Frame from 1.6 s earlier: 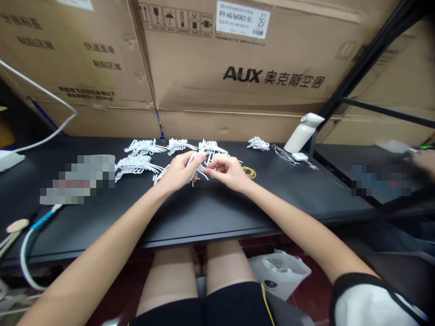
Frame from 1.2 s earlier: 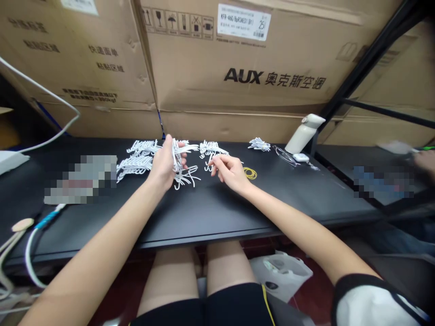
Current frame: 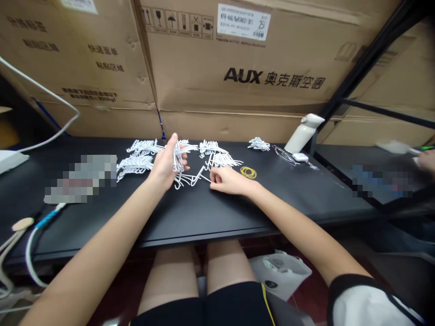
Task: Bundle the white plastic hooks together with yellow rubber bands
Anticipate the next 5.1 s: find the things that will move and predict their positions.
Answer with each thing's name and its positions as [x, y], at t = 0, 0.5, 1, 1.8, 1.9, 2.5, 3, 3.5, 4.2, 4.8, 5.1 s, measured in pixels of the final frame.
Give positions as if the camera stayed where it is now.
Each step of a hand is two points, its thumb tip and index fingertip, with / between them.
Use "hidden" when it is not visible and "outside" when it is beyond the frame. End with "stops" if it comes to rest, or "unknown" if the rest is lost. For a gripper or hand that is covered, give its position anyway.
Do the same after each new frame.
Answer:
bunch of white plastic hooks: [179, 157] [179, 156] [181, 158] [187, 162] [187, 162] [194, 165] [194, 166] [194, 167] [202, 171] [196, 167] [170, 153]
white plastic hook: [200, 175] [203, 175] [210, 190] [207, 161] [205, 162] [199, 164] [198, 167] [197, 168] hidden hidden hidden
left hand: [177, 133]/[185, 147] [172, 134]/[186, 148] [176, 135]/[187, 149] [197, 151]/[196, 163] [197, 151]/[196, 163] [201, 153]/[202, 163] [202, 153]/[201, 165] [204, 155]/[203, 164] [211, 167]/[210, 174] [208, 161]/[203, 170] [163, 130]/[171, 143]
right hand: [213, 186]/[214, 185] [212, 178]/[214, 181] [223, 197]/[223, 195] [214, 166]/[218, 167] [211, 168]/[216, 170] [207, 169]/[209, 172] [207, 171]/[209, 174] [204, 175]/[203, 176] [201, 181]/[202, 187] [200, 175]/[200, 183] [200, 173]/[199, 172]

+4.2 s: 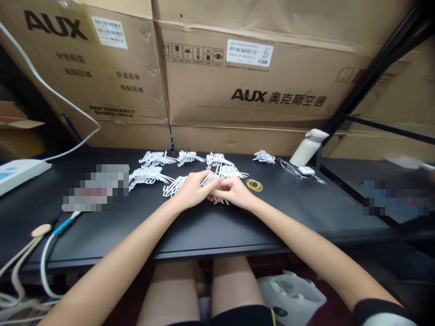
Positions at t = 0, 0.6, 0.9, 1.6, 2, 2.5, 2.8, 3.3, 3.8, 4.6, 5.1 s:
bunch of white plastic hooks: [211, 183] [205, 179] [181, 165] [188, 167] [194, 171] [199, 174] [198, 175] [200, 176] [199, 176] [204, 179] [206, 182]
white plastic hook: hidden hidden [193, 188] [198, 187] [224, 172] [209, 176] [208, 176] [206, 177] [204, 176] hidden hidden
left hand: [220, 179]/[218, 186] [217, 173]/[211, 182] [176, 144]/[183, 156] [189, 150]/[191, 162] [201, 158]/[199, 170] [207, 164]/[203, 178] [207, 162]/[203, 177] [208, 162]/[205, 169] [206, 160]/[205, 170] [216, 169]/[211, 174] [218, 175]/[214, 179]
right hand: [210, 193]/[210, 198] [209, 187]/[208, 195] [209, 185]/[207, 183] [210, 192]/[208, 193] [233, 175]/[233, 176] [222, 183]/[222, 182] [220, 182]/[221, 183] [217, 180]/[218, 182] [216, 178]/[218, 180] [213, 180]/[215, 187] [209, 190]/[212, 200]

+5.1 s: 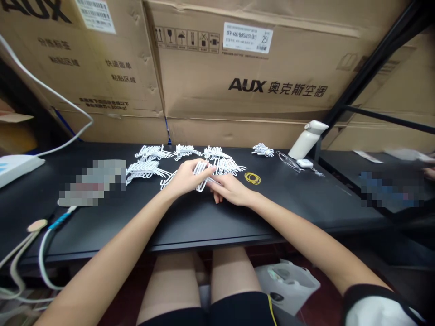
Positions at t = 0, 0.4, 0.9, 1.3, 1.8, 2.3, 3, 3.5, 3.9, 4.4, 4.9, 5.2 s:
bunch of white plastic hooks: [203, 176] [204, 176] [206, 179] [206, 180] [206, 180] [205, 184] [205, 181] [203, 179] [203, 180] [203, 179] [189, 163] [173, 161]
left hand: [216, 168]/[211, 173] [215, 169]/[211, 174] [220, 172]/[217, 177] [220, 169]/[218, 177] [215, 165]/[213, 180] [219, 169]/[217, 185] [219, 170]/[214, 181] [220, 174]/[212, 180] [219, 173]/[212, 180] [220, 169]/[214, 179] [191, 142]/[195, 155] [163, 146]/[173, 150]
right hand: [207, 184]/[209, 193] [210, 178]/[214, 192] [206, 179]/[207, 193] [208, 180]/[204, 193] [208, 181]/[215, 196] [208, 184]/[217, 198] [208, 188]/[211, 194] [209, 181]/[208, 187] [211, 177]/[215, 191] [210, 181]/[217, 191] [222, 169]/[224, 179] [198, 199]/[190, 190]

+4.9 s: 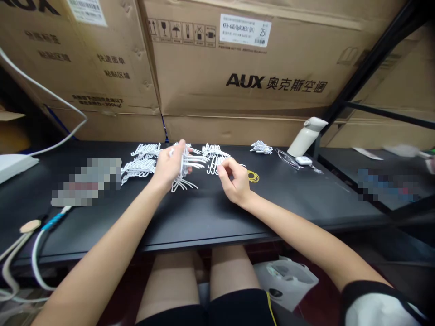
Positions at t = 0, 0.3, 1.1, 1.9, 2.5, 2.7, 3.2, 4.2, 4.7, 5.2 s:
bunch of white plastic hooks: [186, 161] [170, 160] [192, 168] [194, 170] [195, 173] [195, 173] [201, 175] [200, 174] [180, 160] [179, 160]
white plastic hook: hidden [181, 180] [195, 179] [212, 164] [203, 171] [202, 171] [203, 174] hidden hidden hidden
left hand: [187, 140]/[192, 153] [159, 144]/[169, 148] [199, 148]/[202, 160] [203, 154]/[202, 166] [205, 157]/[205, 168] [206, 158]/[205, 167] [211, 164]/[208, 173] [211, 162]/[209, 170] [178, 139]/[184, 149] [175, 140]/[182, 148]
right hand: [219, 167]/[221, 178] [195, 198]/[187, 188] [206, 183]/[206, 186] [220, 167]/[224, 167] [212, 178]/[215, 178] [212, 177]/[214, 177] [207, 178]/[210, 177] [205, 174]/[213, 191] [210, 168]/[211, 178] [200, 194]/[192, 186]

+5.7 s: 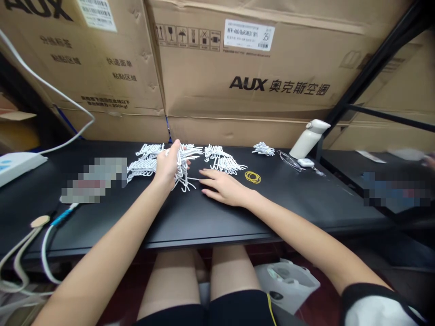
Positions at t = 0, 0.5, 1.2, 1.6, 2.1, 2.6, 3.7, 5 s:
bunch of white plastic hooks: [183, 160] [183, 159] [195, 167] [199, 171] [203, 173] [186, 160] [184, 159] [195, 167]
white plastic hook: [188, 180] [201, 178] [227, 147] [210, 167] [206, 173] hidden hidden hidden
white plastic hook: hidden hidden hidden hidden hidden [184, 183] [203, 175] [215, 162]
left hand: [181, 139]/[186, 149] [181, 141]/[187, 150] [204, 152]/[203, 161] [207, 158]/[205, 168] [212, 162]/[208, 171] [189, 143]/[190, 152] [185, 142]/[186, 151] [204, 155]/[202, 164]
right hand: [203, 192]/[200, 186] [210, 183]/[209, 183] [230, 156]/[231, 159] [219, 173]/[218, 176] [215, 178]/[215, 180] [211, 176]/[210, 174] [216, 178]/[216, 181] [220, 164]/[219, 164]

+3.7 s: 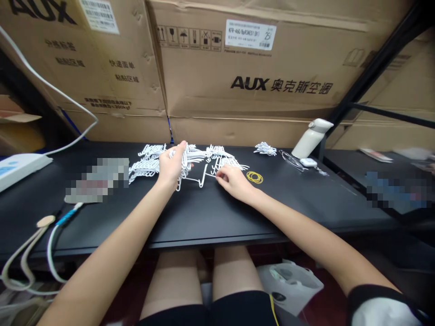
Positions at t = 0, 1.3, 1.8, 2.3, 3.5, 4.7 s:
bunch of white plastic hooks: [186, 159] [197, 167] [197, 168] [199, 168] [200, 168] [185, 160]
white plastic hook: [205, 175] [217, 162] [209, 165] [206, 167] hidden hidden
white plastic hook: [183, 180] hidden hidden hidden hidden [210, 162]
left hand: [186, 142]/[188, 151] [205, 155]/[203, 164] [205, 155]/[203, 165] [205, 156]/[200, 167] [207, 155]/[204, 162] [186, 146]/[188, 153]
right hand: [218, 178]/[217, 181] [221, 164]/[221, 164] [219, 168]/[219, 169] [219, 171]/[218, 172] [219, 160]/[216, 170] [218, 169]/[219, 172]

